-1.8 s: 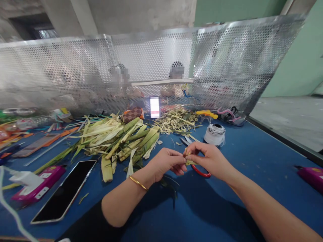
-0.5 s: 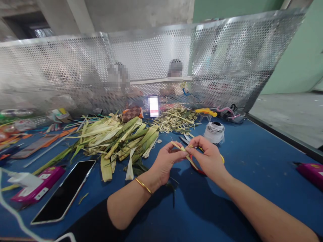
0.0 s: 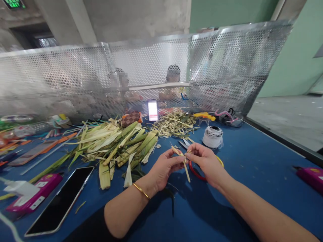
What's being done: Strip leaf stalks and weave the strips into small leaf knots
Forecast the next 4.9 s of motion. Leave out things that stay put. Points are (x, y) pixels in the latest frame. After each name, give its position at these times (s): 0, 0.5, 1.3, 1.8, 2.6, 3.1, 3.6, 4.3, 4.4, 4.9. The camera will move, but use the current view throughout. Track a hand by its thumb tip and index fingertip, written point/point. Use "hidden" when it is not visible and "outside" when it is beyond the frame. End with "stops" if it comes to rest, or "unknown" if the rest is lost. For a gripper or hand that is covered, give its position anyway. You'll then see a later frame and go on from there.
small woven leaf knot: (184, 160) (182, 161) (180, 162) (181, 161) (180, 160) (179, 157) (181, 160) (170, 151) stops
red and yellow handled scissors: (197, 163) (197, 163) (197, 163) (197, 163) (197, 163) (197, 163) (197, 163) (196, 156) (196, 155) (195, 170)
left hand: (188, 159)/(182, 156) (188, 161)/(186, 159) (187, 164)/(181, 158) (186, 160)/(185, 165) (186, 158)/(185, 162) (183, 156)/(183, 163) (183, 162)/(184, 168) (172, 148)/(173, 150) stops
right hand: (182, 154)/(188, 155) (185, 154)/(185, 155) (184, 159)/(185, 164) (186, 159)/(187, 164) (186, 155)/(186, 161) (186, 154)/(182, 155) (185, 158)/(188, 163) (204, 164)/(207, 161) (207, 166)/(208, 164) (212, 150)/(207, 152)

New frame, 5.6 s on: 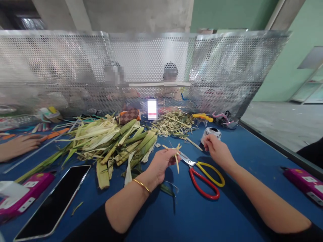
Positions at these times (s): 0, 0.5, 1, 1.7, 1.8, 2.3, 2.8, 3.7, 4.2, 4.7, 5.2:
small woven leaf knot: (176, 153) (179, 166) (169, 153) (166, 150) (166, 150) (166, 151) (168, 152) (181, 162) (187, 164) (184, 160) (182, 159)
red and yellow handled scissors: (198, 171) (198, 171) (198, 171) (198, 172) (199, 171) (216, 174) (210, 164) (226, 175) stops
length of thin white thread: (205, 138) (192, 155) (184, 146) (179, 147) (179, 147) (176, 168) (176, 169) (184, 159) (188, 159) (186, 157) (188, 154)
left hand: (179, 151)/(181, 154) (185, 161)/(185, 163) (171, 150)/(173, 151) (166, 147)/(169, 147) (167, 147)/(169, 148) (168, 147)/(169, 148) (170, 149)/(171, 150) (187, 160)/(187, 163) (192, 161)/(191, 168) (189, 157)/(188, 163) (186, 155)/(186, 158)
right hand: (207, 141)/(202, 143) (181, 182)/(179, 184) (199, 133)/(212, 130) (211, 181)/(200, 169) (214, 182)/(198, 165) (212, 174)/(205, 174) (199, 160)/(199, 162) (184, 157)/(183, 158) (188, 156)/(190, 162) (192, 157)/(186, 153) (191, 153)/(193, 158)

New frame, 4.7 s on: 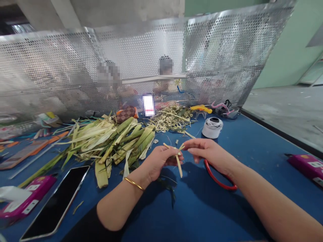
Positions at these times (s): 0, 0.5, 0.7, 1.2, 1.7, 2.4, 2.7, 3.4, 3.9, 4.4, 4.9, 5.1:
small woven leaf knot: (178, 155) (177, 153) (175, 153) (179, 160) (183, 159) (182, 162) (186, 161) (185, 161) (178, 153) (174, 145) (182, 156) (176, 147)
length of thin white thread: (181, 151) (183, 148) (185, 146) (188, 152) (187, 153) (184, 156) (186, 154) (186, 155) (181, 154) (179, 152) (185, 152) (181, 151)
left hand: (183, 151)/(182, 157) (180, 149)/(181, 152) (178, 148)/(181, 150) (187, 158)/(184, 161) (189, 158)/(189, 162) (181, 164)/(183, 166) (188, 162)/(186, 163) (186, 162)/(185, 163) (176, 156)/(177, 156) (174, 147)/(174, 148) (184, 158)/(182, 159) (176, 150)/(176, 152)
right hand: (186, 150)/(181, 147) (185, 147)/(188, 152) (189, 143)/(191, 148) (192, 143)/(193, 150) (189, 149)/(189, 153) (188, 153)/(188, 160) (187, 150)/(189, 154) (188, 150)/(190, 155) (186, 155)/(188, 162) (187, 158)/(185, 163) (188, 150)/(190, 155) (185, 156)/(186, 161)

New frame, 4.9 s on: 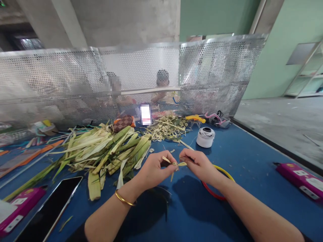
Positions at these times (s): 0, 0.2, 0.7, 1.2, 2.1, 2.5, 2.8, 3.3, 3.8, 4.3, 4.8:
small woven leaf knot: (176, 165) (171, 156) (174, 167) (171, 176) (169, 181) (170, 182) (171, 182) (172, 183) (172, 182) stops
length of thin white thread: (179, 161) (175, 161) (177, 165) (173, 170) (172, 174) (173, 172) stops
left hand: (177, 167)/(176, 168) (170, 159)/(170, 161) (168, 168)/(170, 172) (164, 171)/(173, 170) (171, 171)/(167, 175) (175, 168)/(168, 171) (175, 173)/(174, 173) (179, 173)/(175, 175) (179, 172)/(175, 172) (178, 170)/(173, 169) (178, 173)/(173, 170)
right hand: (182, 160)/(184, 165) (180, 165)/(180, 171) (180, 163)/(182, 168) (178, 166)/(176, 169) (179, 170)/(177, 175) (178, 170)/(178, 176) (178, 167)/(179, 172) (177, 160)/(172, 151) (178, 171)/(178, 173) (178, 171)/(178, 174) (178, 170)/(172, 162)

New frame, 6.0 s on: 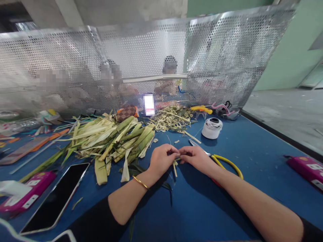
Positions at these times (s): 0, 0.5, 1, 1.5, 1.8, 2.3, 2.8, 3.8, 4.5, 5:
length of thin white thread: (180, 157) (180, 155) (178, 154) (172, 154) (173, 154) (177, 156) (177, 157) (175, 157) (177, 156) (179, 158)
left hand: (176, 154)/(179, 155) (178, 154)/(177, 155) (174, 151)/(174, 154) (167, 150)/(168, 154) (170, 148)/(170, 152) (176, 153)/(173, 156) (176, 155)/(173, 159) (173, 153)/(172, 164) (173, 149)/(173, 153) (183, 159)/(179, 161)
right hand: (179, 158)/(177, 158) (180, 155)/(180, 157) (181, 154)/(181, 157) (181, 161)/(184, 167) (177, 159)/(180, 163) (179, 162)/(182, 165) (182, 164)/(183, 167) (178, 158)/(180, 163) (178, 160)/(181, 163) (180, 158)/(182, 162)

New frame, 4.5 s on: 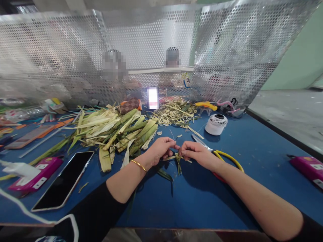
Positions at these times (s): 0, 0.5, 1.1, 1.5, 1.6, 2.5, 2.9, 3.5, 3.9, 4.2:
left hand: (177, 142)/(176, 146) (186, 152)/(181, 153) (188, 152)/(180, 156) (186, 151)/(181, 154) (185, 151)/(182, 154) (183, 153)/(181, 152) (182, 154)/(181, 153) (176, 153)/(179, 152) (177, 149)/(179, 150) (176, 149)/(180, 150)
right hand: (181, 153)/(183, 156) (183, 151)/(185, 155) (184, 148)/(181, 147) (182, 154)/(185, 156) (184, 154)/(187, 157) (181, 157)/(185, 161) (185, 152)/(177, 141) (183, 155)/(177, 146) stops

